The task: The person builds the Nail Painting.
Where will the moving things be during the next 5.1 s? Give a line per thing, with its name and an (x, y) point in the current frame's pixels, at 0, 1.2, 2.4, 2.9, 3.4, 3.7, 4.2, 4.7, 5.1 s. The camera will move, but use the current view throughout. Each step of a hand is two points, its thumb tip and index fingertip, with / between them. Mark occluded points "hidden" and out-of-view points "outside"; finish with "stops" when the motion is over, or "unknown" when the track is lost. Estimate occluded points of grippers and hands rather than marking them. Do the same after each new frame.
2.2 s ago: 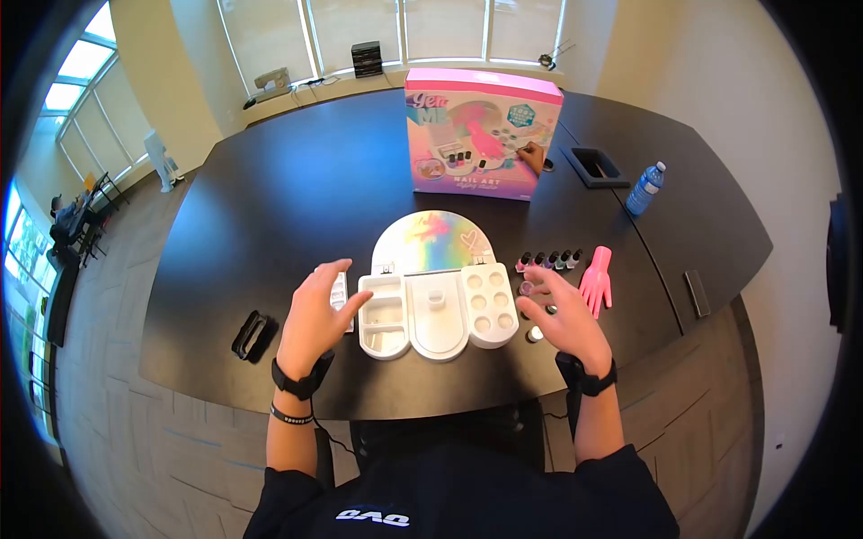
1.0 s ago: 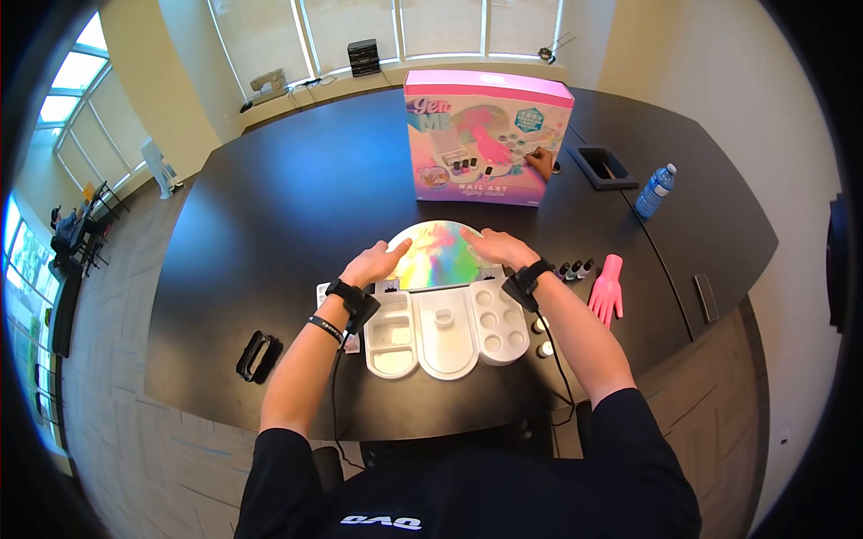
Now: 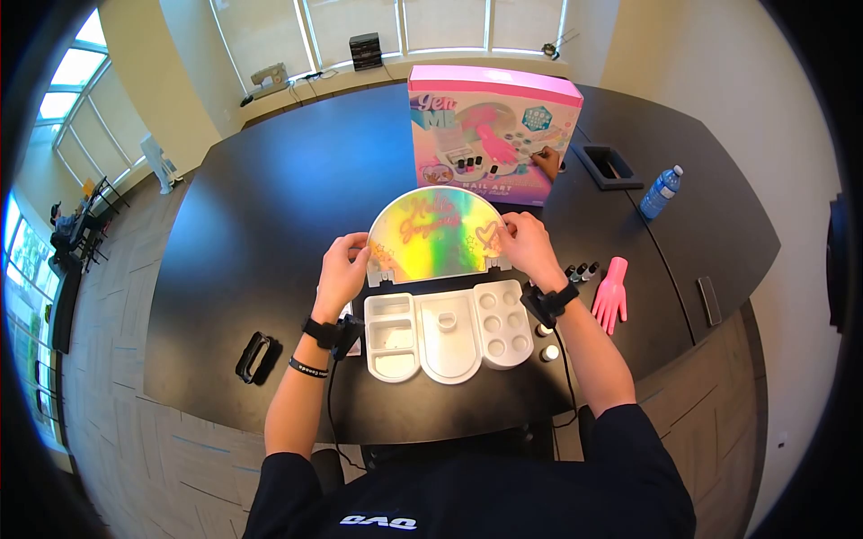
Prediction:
holographic semicircular backdrop panel: (437, 234) (441, 266) stops
left hand: (365, 244)/(365, 233) (367, 277)/(367, 270) (374, 289)/(372, 287) stops
right hand: (496, 226)/(498, 217) (506, 263)/(507, 259) (509, 277)/(514, 274) (509, 276)/(510, 271) (507, 278)/(511, 276) (509, 277)/(513, 276) (508, 276)/(512, 271) (509, 277)/(514, 270) (508, 278)/(509, 265)

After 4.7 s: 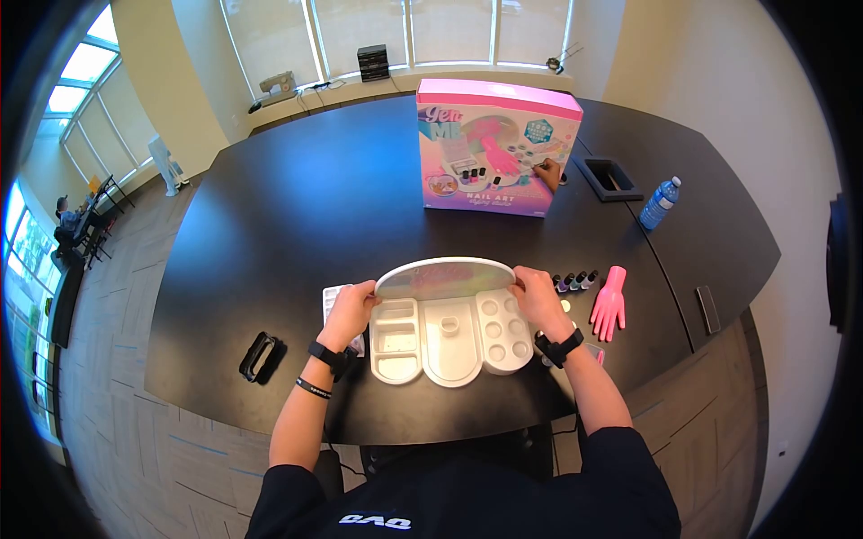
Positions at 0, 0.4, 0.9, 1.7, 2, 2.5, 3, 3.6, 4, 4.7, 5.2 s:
pink mannequin hand: (610, 302) (610, 302) (610, 302) (610, 303) (615, 303) (625, 294) (574, 298) (480, 330) (460, 335) (451, 337) (451, 335)
left hand: (377, 294)/(376, 293) (379, 297)/(379, 291) (379, 301)/(368, 266) (395, 345)/(389, 309) (395, 346)/(391, 312) (391, 344)/(387, 311) (415, 349)/(413, 313) (463, 382)/(460, 310) (447, 379)/(443, 312) (435, 376)/(432, 319) (436, 372)/(432, 315)
right hand: (510, 284)/(515, 278) (510, 286)/(510, 273) (580, 261)/(592, 246) (597, 303)/(617, 305) (603, 306)/(629, 295) (608, 299)/(632, 275) (555, 309)/(576, 273) (460, 345)/(481, 303) (445, 345)/(470, 297) (460, 333)/(462, 310) (460, 332)/(460, 306)

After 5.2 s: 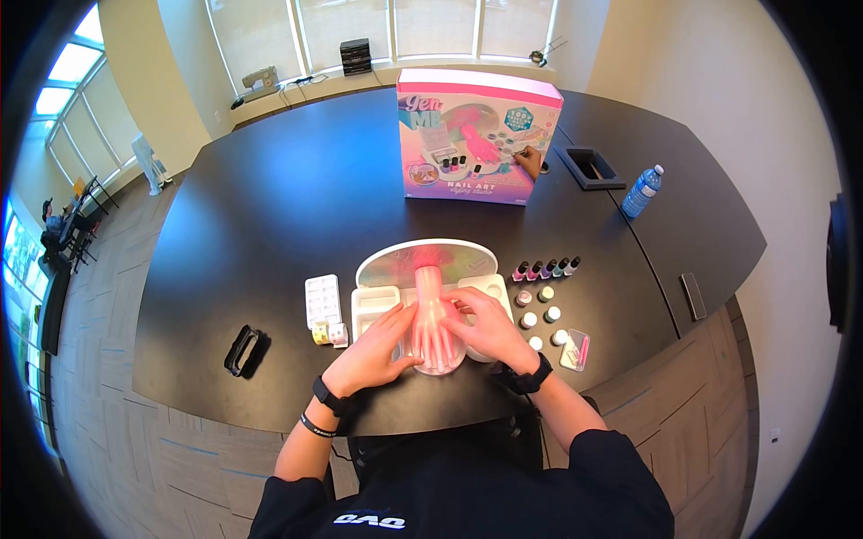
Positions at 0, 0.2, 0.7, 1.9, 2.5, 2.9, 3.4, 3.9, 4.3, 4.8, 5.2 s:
left hand: (420, 360)/(415, 302) (418, 358)/(416, 302) (420, 359)/(414, 304) (418, 358)/(412, 302) (421, 355)/(420, 301) (422, 350)/(418, 301) (422, 345)/(418, 301) (422, 341)/(418, 304) (405, 342)/(403, 305) (366, 340)/(362, 319) (303, 299)/(296, 277)
right hand: (443, 318)/(442, 293) (442, 316)/(442, 291) (443, 319)/(442, 296) (442, 319)/(441, 295) (443, 320)/(441, 298) (442, 321)/(441, 298) (442, 320)/(442, 298) (443, 322)/(441, 297) (451, 316)/(451, 293) (491, 312)/(492, 293) (506, 319)/(505, 298)

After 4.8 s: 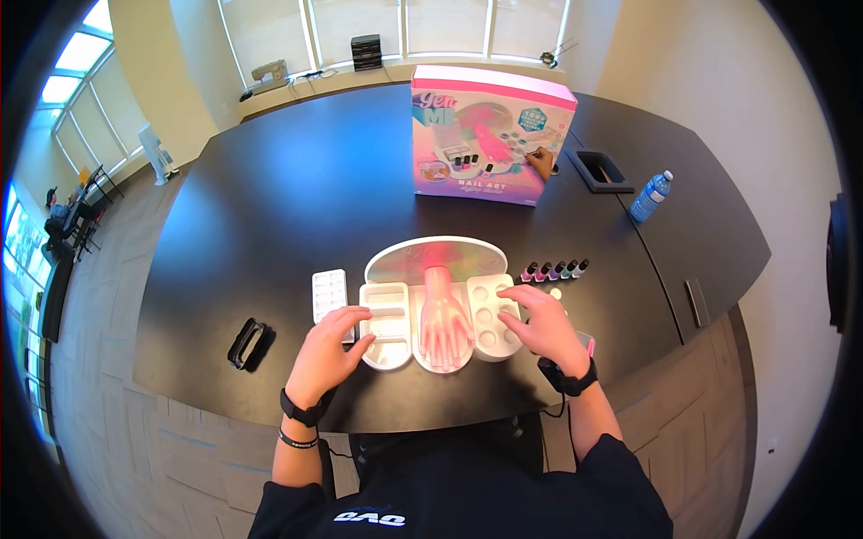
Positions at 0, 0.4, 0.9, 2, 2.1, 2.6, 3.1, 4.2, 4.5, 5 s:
white compartment tray of false nails: (329, 292) (329, 292) (329, 293) (325, 288) (321, 286) (330, 271) (365, 272) (382, 281) stops
left hand: (373, 337)/(370, 315) (310, 294)/(304, 270) (319, 300)/(316, 262) (304, 273)/(310, 259) (301, 267)/(308, 257) (301, 254)/(307, 241) (342, 256)/(347, 245) (362, 270)/(360, 260) (361, 276)/(359, 262) (329, 320)/(327, 292)
right hand: (500, 312)/(501, 293) (514, 319)/(514, 299) (515, 319)/(514, 300) (511, 322)/(511, 305) stops

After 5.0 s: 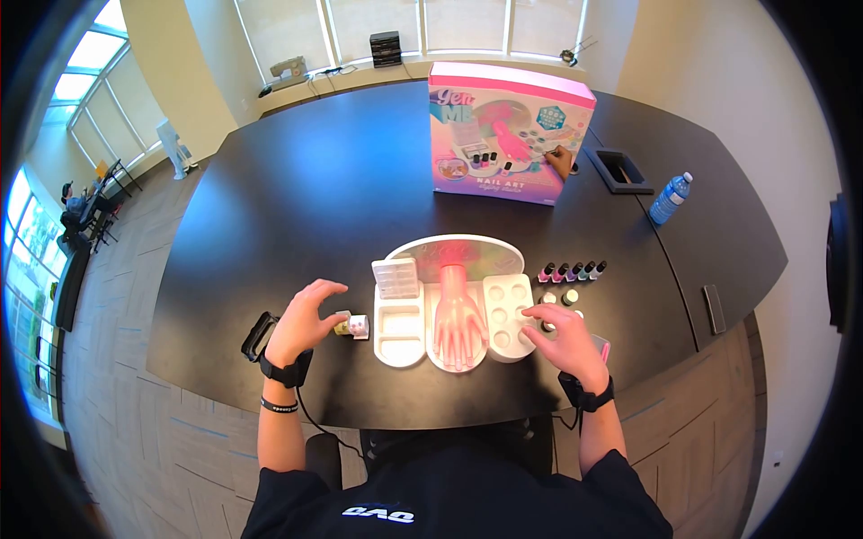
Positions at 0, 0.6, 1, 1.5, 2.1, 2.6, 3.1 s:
yellow sticker roll: (343, 325) (341, 322) (338, 312) (375, 314) (388, 321) stops
left hand: (343, 316)/(343, 288) (342, 332)/(345, 301) (339, 318)/(340, 300) (375, 320)/(378, 301) (387, 327)/(389, 311) (385, 326)/(389, 314) (357, 334)/(364, 305)

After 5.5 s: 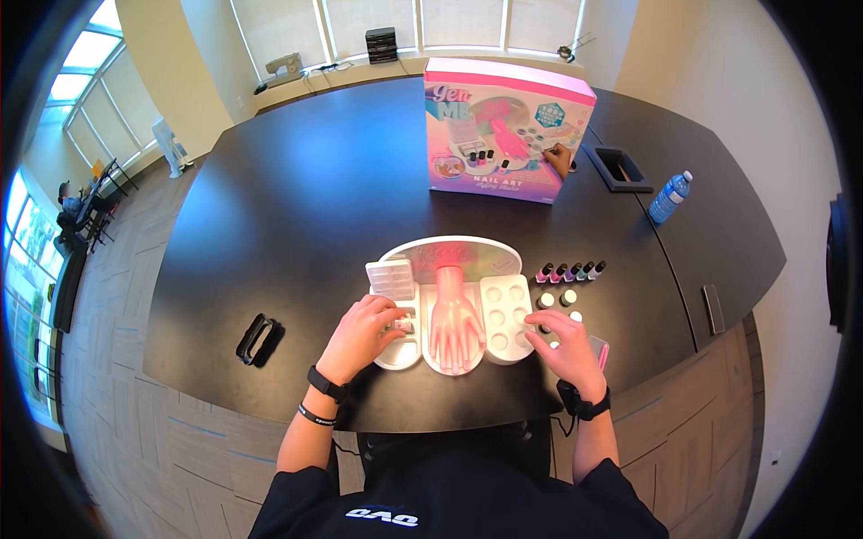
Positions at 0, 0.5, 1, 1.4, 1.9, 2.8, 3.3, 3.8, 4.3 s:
pair of pink nail polish bottles: (549, 274) (549, 274) (549, 274) (549, 274) (549, 274) (548, 273) (556, 273) (507, 291) (432, 331)
left hand: (402, 331)/(407, 311) (402, 331)/(408, 309) (399, 332)/(404, 309) (395, 333)/(396, 311) (404, 342)/(407, 328) (404, 353)/(406, 345) (396, 345)/(400, 337) (396, 342)/(398, 326) (424, 347)/(422, 314)

